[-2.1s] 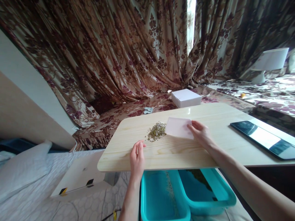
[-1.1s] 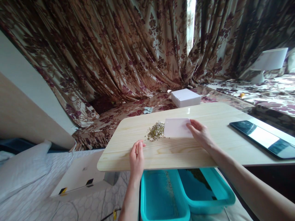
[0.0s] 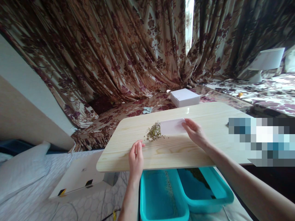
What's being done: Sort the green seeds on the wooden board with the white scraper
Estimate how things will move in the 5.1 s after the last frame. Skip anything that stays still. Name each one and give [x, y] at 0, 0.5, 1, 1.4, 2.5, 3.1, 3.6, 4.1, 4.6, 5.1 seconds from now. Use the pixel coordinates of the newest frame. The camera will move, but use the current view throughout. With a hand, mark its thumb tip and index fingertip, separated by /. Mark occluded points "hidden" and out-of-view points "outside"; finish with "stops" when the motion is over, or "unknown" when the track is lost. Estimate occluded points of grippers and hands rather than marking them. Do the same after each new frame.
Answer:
white plastic scraper: [173, 127] [172, 127] [174, 128] [176, 128] [178, 128] [177, 129] [173, 131] [171, 132] [172, 135] [179, 143]
right hand: [181, 123]/[180, 122] [181, 123]/[179, 123] [184, 124]/[181, 123] [187, 124]/[185, 123] [189, 125]/[187, 124] [188, 125]/[187, 125] [184, 127]/[182, 126] [181, 126]/[179, 126] [181, 127]/[178, 127] [186, 131]/[185, 132]

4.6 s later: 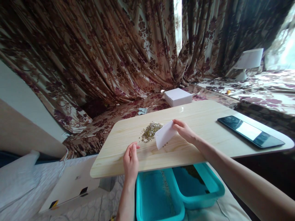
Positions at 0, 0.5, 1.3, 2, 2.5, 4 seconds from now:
white plastic scraper: [165, 134] [173, 142] [189, 144] [171, 127] [169, 129] [166, 130]
right hand: [174, 126]/[171, 127] [178, 130]/[177, 130] [200, 141]/[200, 138] [179, 123]/[178, 122] [175, 124]/[175, 124] [174, 124]/[174, 125]

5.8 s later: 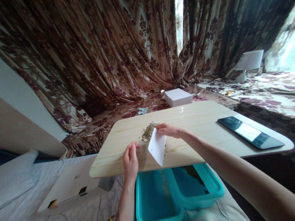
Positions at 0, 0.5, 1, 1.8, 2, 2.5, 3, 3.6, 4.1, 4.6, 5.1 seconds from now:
white plastic scraper: [157, 146] [167, 149] [186, 139] [173, 126] [173, 127] [170, 130] [167, 133] [169, 136] [164, 136] [161, 156] [163, 126]
right hand: [159, 133]/[157, 134] [171, 135]/[169, 135] [193, 134]/[194, 133] [180, 122]/[181, 122] [179, 123]/[180, 122] [177, 126]/[177, 125] [173, 128]/[175, 127] [176, 130]/[175, 129] [170, 131]/[171, 130] [166, 146]/[166, 146] [171, 121]/[171, 120]

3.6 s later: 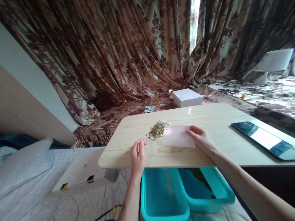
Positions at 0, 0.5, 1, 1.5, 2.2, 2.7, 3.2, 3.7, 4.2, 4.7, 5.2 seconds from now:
white plastic scraper: [178, 136] [172, 136] [168, 155] [172, 125] [171, 128] [175, 129] [174, 130] [173, 130] [173, 129] [169, 129] [168, 131]
right hand: [186, 131]/[184, 129] [179, 131]/[180, 130] [174, 145]/[174, 145] [182, 121]/[181, 120] [179, 125]/[179, 124] [183, 125]/[183, 124] [182, 126]/[181, 124] [181, 127]/[180, 125] [181, 127]/[181, 124] [177, 126]/[177, 125] [177, 127]/[176, 125]

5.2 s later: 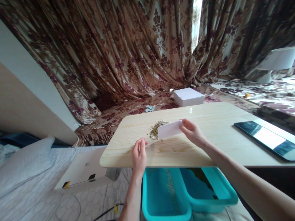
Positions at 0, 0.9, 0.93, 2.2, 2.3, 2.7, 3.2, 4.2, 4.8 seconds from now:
white plastic scraper: [170, 130] [163, 131] [165, 132] [183, 126] [182, 126] [183, 126] [180, 126] [182, 126] [186, 126]
right hand: [179, 126]/[178, 124] [172, 128]/[174, 126] [174, 129]/[176, 127] [193, 123]/[192, 121] [193, 122]/[191, 121] [192, 122]/[191, 121] [191, 122]/[189, 120] [191, 122]/[189, 120] [196, 122]/[194, 120]

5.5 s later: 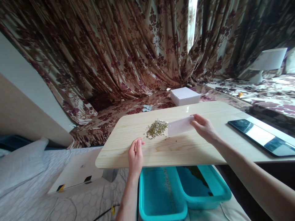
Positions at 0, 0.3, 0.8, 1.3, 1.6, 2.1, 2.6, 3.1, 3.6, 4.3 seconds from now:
white plastic scraper: [180, 126] [179, 126] [178, 125] [176, 127] [171, 129] [173, 129] [172, 133] [168, 130] [171, 132] [182, 140]
right hand: [191, 122]/[190, 121] [188, 122]/[187, 121] [187, 122]/[187, 120] [186, 122]/[184, 120] [180, 123]/[179, 122] [182, 123]/[180, 122] [180, 124]/[177, 123] [176, 123]/[174, 123] [178, 124]/[178, 124] [190, 131]/[188, 130]

